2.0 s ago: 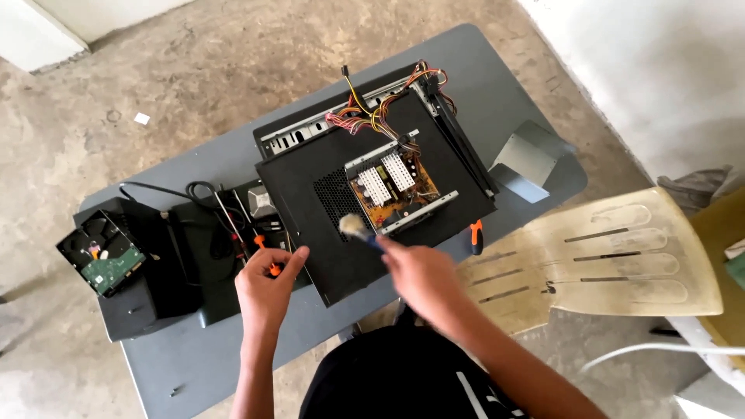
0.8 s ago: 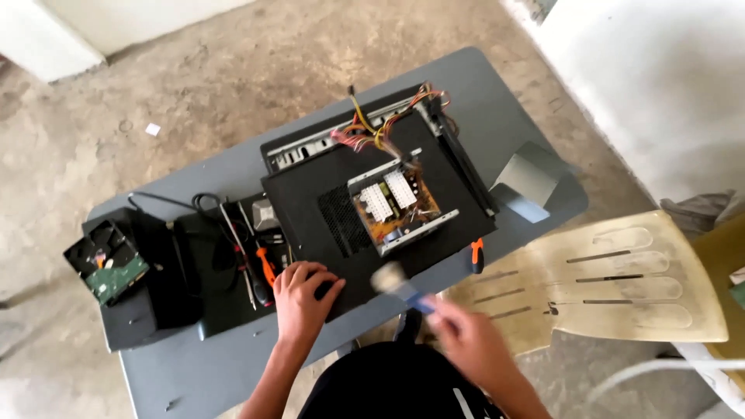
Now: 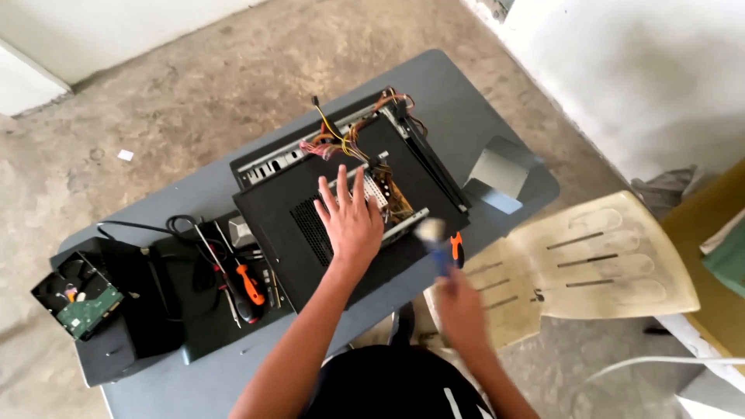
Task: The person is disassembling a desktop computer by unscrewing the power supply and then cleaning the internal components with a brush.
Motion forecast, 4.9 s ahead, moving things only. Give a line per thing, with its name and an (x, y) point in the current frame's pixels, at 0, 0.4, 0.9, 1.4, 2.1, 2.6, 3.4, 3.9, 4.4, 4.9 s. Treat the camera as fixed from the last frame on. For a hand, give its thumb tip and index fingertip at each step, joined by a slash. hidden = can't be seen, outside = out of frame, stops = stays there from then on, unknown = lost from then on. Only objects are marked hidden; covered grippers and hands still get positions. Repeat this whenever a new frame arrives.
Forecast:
paintbrush with blue and yellow handle: (441, 258) (443, 260) (406, 267) (413, 280) (406, 277) (450, 255) (430, 260) (389, 294) (422, 270) (390, 288)
right hand: (439, 282)/(437, 269) (439, 284)/(435, 279) (410, 288)/(407, 274) (418, 299)/(412, 284) (419, 300)/(413, 276) (441, 287)/(438, 272) (436, 281)/(422, 274) (405, 304)/(391, 304) (425, 295)/(417, 273) (401, 305)/(397, 281)

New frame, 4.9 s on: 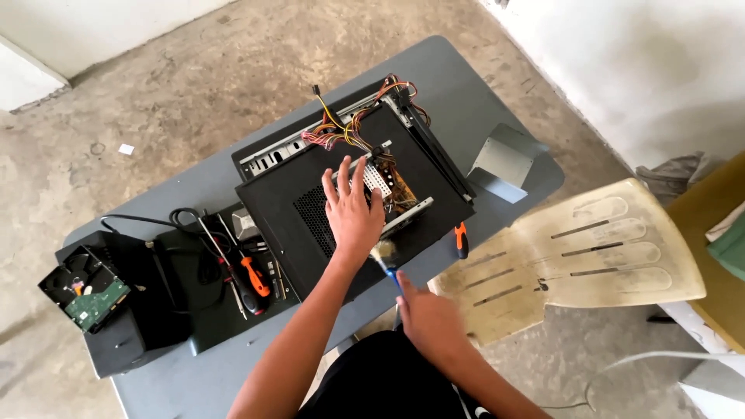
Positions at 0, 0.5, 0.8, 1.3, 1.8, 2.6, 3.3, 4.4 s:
paintbrush with blue and yellow handle: (395, 277) (388, 280) (447, 242) (433, 255) (400, 275) (399, 262) (487, 182) (436, 162)
left hand: (375, 188)/(362, 159) (370, 188)/(361, 160) (368, 188)/(360, 160) (366, 188)/(360, 159) (368, 188)/(360, 160) (367, 190)/(361, 161) (388, 193)/(367, 162) (393, 195)/(378, 175)
right hand: (406, 294)/(401, 270) (399, 298)/(389, 280) (451, 277)/(451, 253) (435, 278)/(438, 273) (410, 293)/(407, 287) (422, 289)/(420, 266) (485, 215)/(492, 197) (437, 157)/(430, 166)

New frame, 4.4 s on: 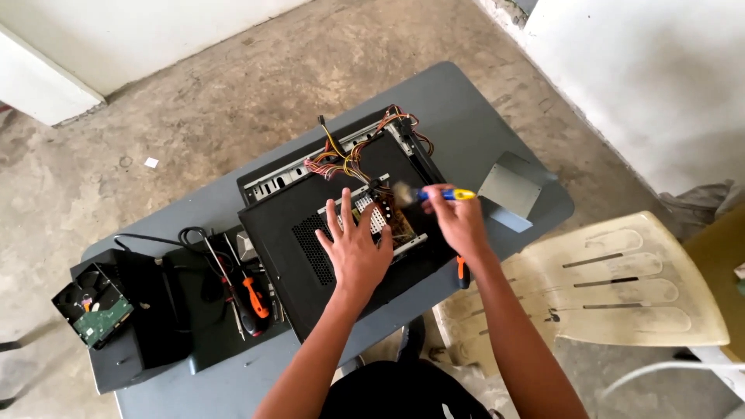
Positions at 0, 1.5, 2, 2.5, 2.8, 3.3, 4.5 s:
paintbrush with blue and yellow handle: (431, 194) (425, 296) (443, 216) (409, 146) (419, 147) (390, 217) (446, 205)
open power supply unit with colored wires: (376, 223) (374, 230) (398, 213) (386, 202) (389, 198) (394, 182) (384, 196)
left hand: (386, 227)/(373, 206) (348, 196)/(338, 196) (391, 249)/(368, 222) (420, 260)/(376, 225) (386, 265)/(373, 246) (329, 240)/(314, 205) (349, 252)/(317, 252)
right hand: (432, 190)/(426, 198) (428, 260)/(421, 258) (433, 194)/(430, 217) (393, 140)/(408, 163) (405, 145)/(405, 150) (380, 227)/(386, 217) (422, 222)/(425, 208)

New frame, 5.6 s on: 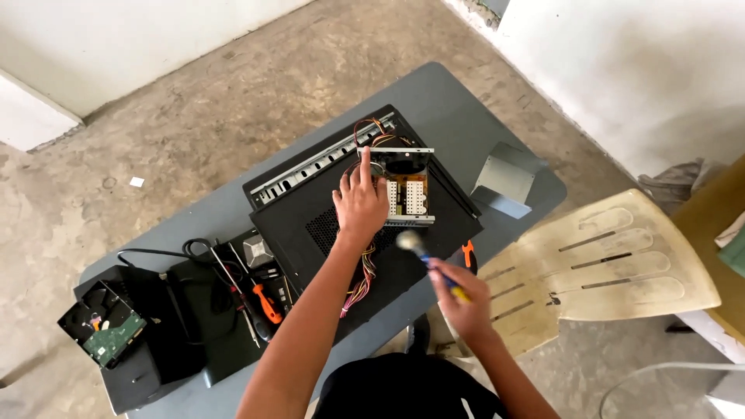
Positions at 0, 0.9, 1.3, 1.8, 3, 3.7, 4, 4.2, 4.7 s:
paintbrush with blue and yellow handle: (432, 264) (440, 265) (472, 261) (458, 228) (459, 180) (460, 180) (450, 180) (450, 186) (469, 175)
right hand: (428, 274)/(427, 266) (436, 270)/(439, 263) (467, 272)/(468, 257) (471, 220)/(465, 217) (467, 178)/(462, 179) (466, 172)/(459, 177) (451, 184)/(447, 179) (451, 186)/(449, 182) (468, 177)/(465, 177)

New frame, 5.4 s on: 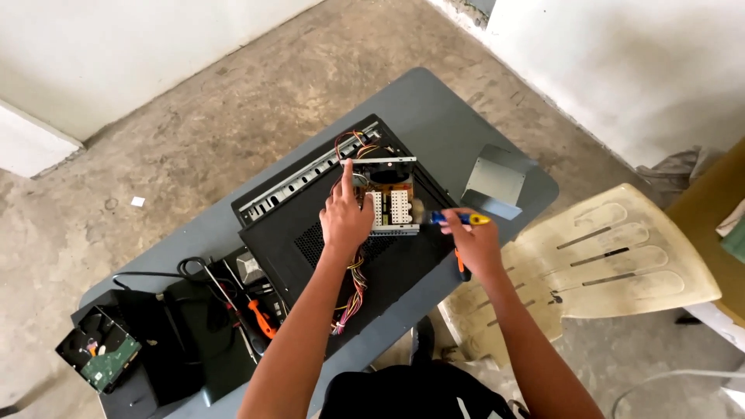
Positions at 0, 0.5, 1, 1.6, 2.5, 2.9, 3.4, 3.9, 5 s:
paintbrush with blue and yellow handle: (446, 218) (440, 203) (414, 181) (419, 181) (390, 169) (389, 158) (385, 155) (420, 161) (450, 190)
left hand: (368, 197)/(347, 162) (368, 197)/(346, 162) (349, 191)/(345, 161) (351, 202)/(345, 163) (353, 205)/(346, 165) (351, 205)/(345, 163) (355, 205)/(331, 171) (357, 204)/(347, 187) (357, 204)/(348, 187)
right hand: (453, 213)/(448, 215) (440, 200)/(437, 198) (410, 184)/(411, 185) (416, 182)/(414, 179) (393, 173)/(392, 167) (399, 149)/(397, 153) (392, 149)/(391, 152) (417, 153)/(418, 160) (449, 184)/(449, 194)

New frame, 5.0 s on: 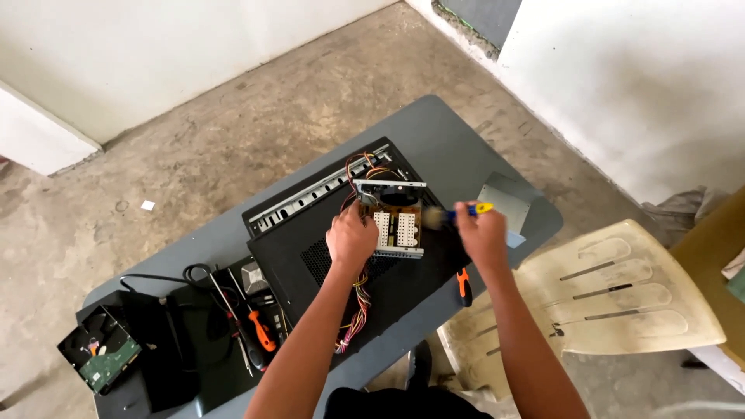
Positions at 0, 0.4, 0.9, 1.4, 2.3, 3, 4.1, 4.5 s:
paintbrush with blue and yellow handle: (456, 213) (468, 210) (455, 229) (465, 240) (433, 229) (412, 203) (364, 211) (426, 251)
left hand: (365, 221)/(357, 204) (365, 220)/(357, 204) (365, 221)/(357, 204) (366, 222)/(357, 206) (363, 221)/(359, 203) (373, 245)/(349, 238) (370, 243)/(347, 239) (384, 307)/(323, 262)
right hand: (456, 207)/(455, 216) (466, 202)/(462, 207) (459, 224)/(454, 231) (466, 233)/(460, 238) (438, 219)/(438, 222) (406, 208)/(404, 202) (363, 214)/(362, 216) (400, 260)/(399, 239)

